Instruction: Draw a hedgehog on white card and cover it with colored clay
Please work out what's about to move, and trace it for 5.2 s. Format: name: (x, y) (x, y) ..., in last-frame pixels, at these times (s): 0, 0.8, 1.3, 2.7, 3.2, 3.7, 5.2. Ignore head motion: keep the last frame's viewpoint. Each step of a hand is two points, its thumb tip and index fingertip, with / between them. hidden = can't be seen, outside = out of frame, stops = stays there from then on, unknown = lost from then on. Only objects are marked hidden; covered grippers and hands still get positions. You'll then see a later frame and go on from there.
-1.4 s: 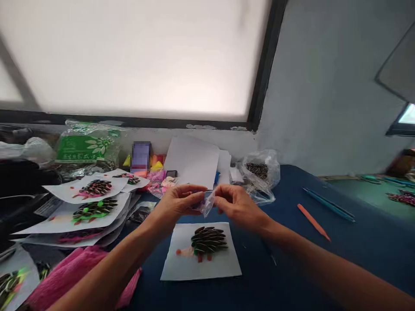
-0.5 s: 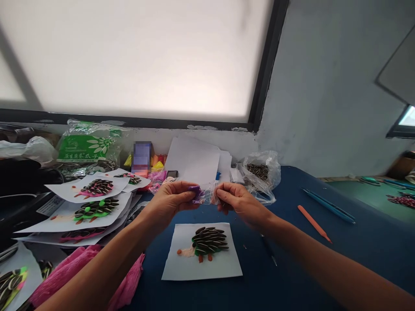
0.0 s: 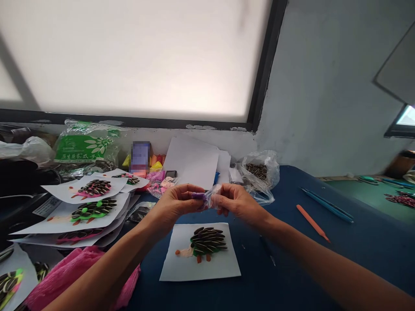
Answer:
small clear bag of purple clay: (205, 198) (203, 194) (203, 194) (204, 197) (203, 195) (202, 196) (181, 222)
left hand: (207, 200)/(206, 191) (204, 196)/(203, 193) (205, 197)/(202, 197) (214, 197)/(206, 199) (209, 193)/(204, 186) (208, 190)/(200, 195) (211, 193)/(214, 201)
right hand: (210, 196)/(215, 200) (216, 197)/(206, 198) (211, 198)/(207, 200) (208, 201)/(206, 204) (210, 193)/(210, 196) (212, 193)/(209, 195) (214, 192)/(206, 194)

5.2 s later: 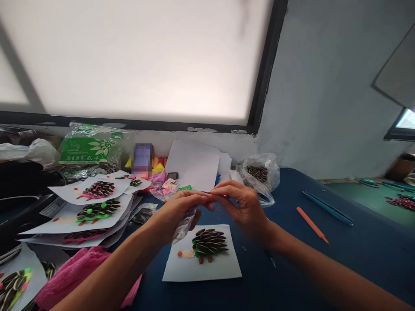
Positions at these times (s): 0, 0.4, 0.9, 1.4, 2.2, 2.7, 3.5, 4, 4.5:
small clear bag of purple clay: (184, 225) (178, 221) (181, 228) (183, 229) (184, 231) (184, 228) (181, 224) (214, 215) (219, 210)
left hand: (213, 196)/(215, 203) (199, 196)/(201, 202) (200, 201)/(200, 208) (200, 202)/(201, 212) (200, 202)/(201, 211) (200, 202)/(201, 211) (198, 194)/(199, 207) (216, 205)/(215, 200) (223, 213)/(217, 206)
right hand: (216, 195)/(207, 197) (218, 211)/(229, 224) (219, 228)/(226, 240) (217, 245)/(218, 251) (218, 240)/(217, 246) (217, 244)/(211, 248) (220, 231)/(212, 235) (221, 218)/(221, 231) (230, 212)/(227, 219)

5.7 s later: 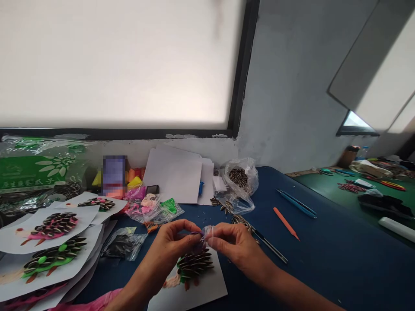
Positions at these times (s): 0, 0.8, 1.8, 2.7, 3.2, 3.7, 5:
small clear bag of purple clay: (204, 235) (203, 236) (208, 240) (189, 218) (167, 222) (170, 226) (171, 229)
left hand: (208, 235)/(201, 237) (205, 233)/(201, 231) (210, 236)/(206, 236) (193, 217)/(190, 212) (177, 210)/(166, 228) (179, 215)/(170, 230) (180, 217)/(172, 228)
right hand: (206, 237)/(203, 246) (210, 238)/(205, 242) (208, 244)/(206, 247) (216, 220)/(211, 229) (209, 231)/(214, 249) (207, 238)/(205, 242) (208, 245)/(207, 252)

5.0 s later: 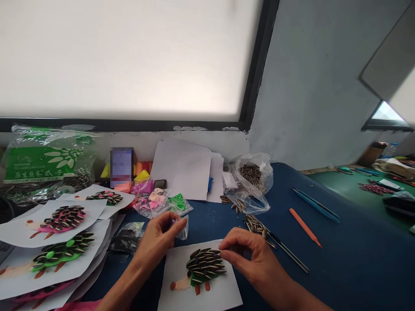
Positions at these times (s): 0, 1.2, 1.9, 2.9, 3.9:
white card with green clay and seed hedgehog: (200, 278) (200, 278) (200, 278) (200, 278) (212, 273)
left hand: (190, 216)/(181, 227) (191, 216)/(183, 226) (190, 216)/(182, 227) (178, 214)/(178, 208) (191, 239)/(193, 249)
right hand: (221, 249)/(219, 256) (212, 250)/(209, 258) (216, 245)/(206, 248) (226, 240)/(224, 248) (233, 236)/(229, 236)

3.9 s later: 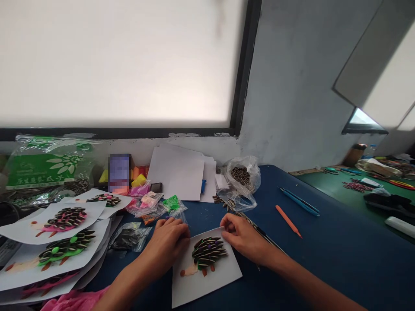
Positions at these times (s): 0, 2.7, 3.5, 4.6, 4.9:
small clear bag of purple clay: (178, 219) hidden hidden (191, 231) (197, 236)
white card with green clay and seed hedgehog: (204, 263) (54, 217) stops
left hand: (185, 236)/(187, 245) (192, 218)/(190, 209) (188, 226)/(190, 217) (179, 241)/(199, 227) (194, 231)/(200, 217)
right hand: (223, 231)/(220, 231) (105, 206)/(101, 200) (233, 240)/(231, 240) (234, 226)/(226, 229) (234, 226)/(227, 230)

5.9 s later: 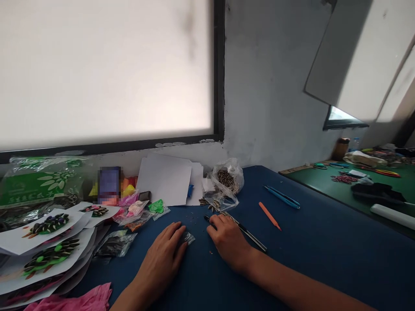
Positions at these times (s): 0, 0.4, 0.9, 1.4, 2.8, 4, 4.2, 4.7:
left hand: (185, 242)/(187, 229) (187, 242)/(187, 226) (181, 238)/(187, 225) (182, 240)/(187, 228) (179, 249)/(179, 230) (180, 246)/(180, 229) stops
right hand: (215, 228)/(210, 233) (214, 227)/(211, 232) (215, 227)/(210, 231) (210, 231)/(206, 234) (206, 248)/(198, 243) (199, 247)/(198, 240) (202, 245)/(199, 238) (205, 242)/(199, 238)

